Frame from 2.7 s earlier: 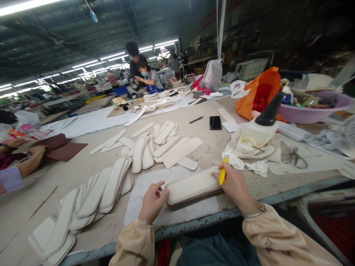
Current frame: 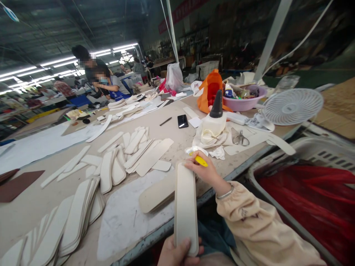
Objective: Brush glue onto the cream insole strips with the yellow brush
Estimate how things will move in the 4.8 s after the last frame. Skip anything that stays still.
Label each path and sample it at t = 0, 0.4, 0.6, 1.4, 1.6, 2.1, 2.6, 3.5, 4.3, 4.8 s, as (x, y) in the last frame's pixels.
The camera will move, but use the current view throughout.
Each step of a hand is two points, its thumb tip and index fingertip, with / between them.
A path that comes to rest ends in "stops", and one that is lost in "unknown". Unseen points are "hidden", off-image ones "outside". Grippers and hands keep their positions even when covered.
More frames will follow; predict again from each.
yellow glue brush: (200, 160) (199, 160) (200, 159) (199, 159) (199, 160) (198, 163) (197, 162) (190, 167) (190, 166) (191, 170)
cream insole strip: (186, 207) (186, 208) (185, 206) (187, 208) (188, 209) (189, 216) (188, 212) (183, 212) (177, 206) (42, 221)
right hand: (186, 164)/(194, 160) (186, 164)/(193, 160) (187, 163)/(193, 160) (186, 167)/(193, 161) (186, 167)/(193, 161) (184, 169)/(192, 163) (185, 169)/(191, 162) (181, 172)/(184, 166) (182, 170)/(186, 161) unknown

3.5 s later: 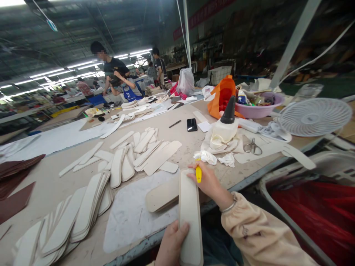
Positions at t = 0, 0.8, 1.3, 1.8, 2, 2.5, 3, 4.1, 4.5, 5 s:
yellow glue brush: (199, 171) (198, 170) (199, 175) (202, 181) (196, 178) (171, 188) (179, 182) (176, 189) (207, 170) (191, 188)
cream insole strip: (190, 216) (180, 212) (55, 209) (60, 215) stops
left hand: (189, 221)/(194, 226) (180, 233)/(188, 230) (69, 206)/(79, 203) unknown

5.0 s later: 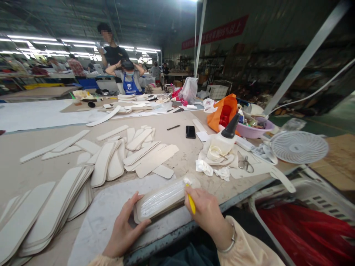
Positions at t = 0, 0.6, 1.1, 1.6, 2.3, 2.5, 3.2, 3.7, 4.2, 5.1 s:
yellow glue brush: (190, 198) (192, 194) (203, 191) (163, 206) (212, 182) (215, 180) (223, 176) (218, 178) (205, 181) (182, 195)
cream insole strip: (158, 160) (158, 160) (158, 160) (158, 160) (158, 160) (159, 159) (162, 158) (178, 183) (169, 194) (165, 197)
left hand: (146, 217)/(138, 193) (146, 217)/(139, 195) (147, 219)/(138, 194) (148, 220)/(134, 192) (137, 183)/(136, 178) (142, 173)/(139, 168) (142, 165)/(140, 166) (148, 191)/(148, 192) (144, 201)/(140, 198) (144, 199)/(142, 197)
right hand: (188, 197)/(184, 191) (190, 193)/(186, 187) (195, 192)/(191, 186) (160, 204)/(154, 203) (209, 178)/(202, 175) (211, 176)/(204, 174) (218, 173)/(214, 167) (204, 175)/(210, 173) (195, 184)/(199, 180) (180, 199)/(179, 198)

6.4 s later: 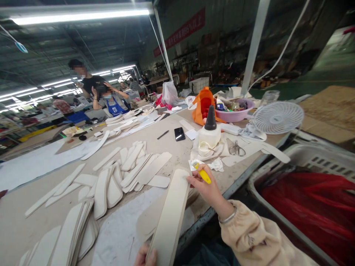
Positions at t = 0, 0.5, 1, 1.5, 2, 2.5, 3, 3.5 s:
yellow glue brush: (202, 174) (204, 175) (202, 173) (202, 173) (192, 180) (181, 186) (188, 177) (189, 175)
cream insole strip: (171, 218) (188, 223) (190, 226) (189, 221) (182, 224) (179, 227) stops
right hand: (188, 178)/(198, 173) (190, 179)/(199, 174) (189, 180)/(198, 174) (190, 179)/(198, 173) (183, 181)/(187, 176) (171, 208)/(176, 190) (177, 184)/(184, 173) (183, 178)/(185, 175)

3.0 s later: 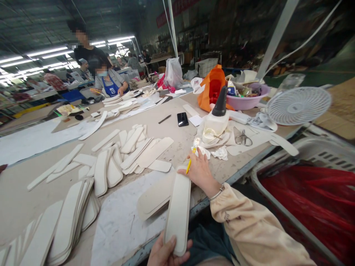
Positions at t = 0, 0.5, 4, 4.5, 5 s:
yellow glue brush: (190, 163) (192, 161) hidden (183, 186) (164, 194)
cream insole strip: (179, 210) (180, 208) (19, 255) (29, 246) (29, 246)
left hand: (179, 235)/(177, 225) (172, 232)/(179, 226) (13, 238)/(6, 246) (153, 213)/(139, 194) (154, 211)/(140, 192)
right hand: (179, 170)/(186, 159) (185, 163)/(187, 160) unknown

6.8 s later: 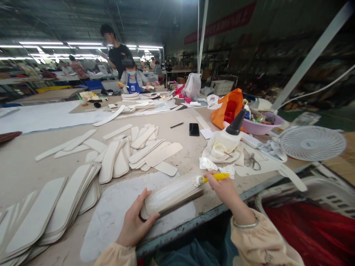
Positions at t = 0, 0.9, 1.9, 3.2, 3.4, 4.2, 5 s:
yellow glue brush: (214, 177) (179, 207) (198, 185) (234, 171) (232, 170) (216, 172) (203, 176)
cream insole strip: (164, 154) (164, 154) (164, 154) (173, 150) (172, 143) (176, 180) (175, 191)
left hand: (155, 212)/(146, 189) (155, 212)/(144, 189) (154, 212)/(147, 191) (174, 165)/(170, 166) (168, 143)/(163, 145) (146, 189)/(142, 189) (150, 205)/(145, 216)
right hand: (208, 174)/(206, 180) (172, 203)/(166, 205) (193, 181)/(191, 188) (228, 164)/(221, 164) (226, 165)/(220, 159) (203, 172)/(211, 170) (193, 174)/(198, 171)

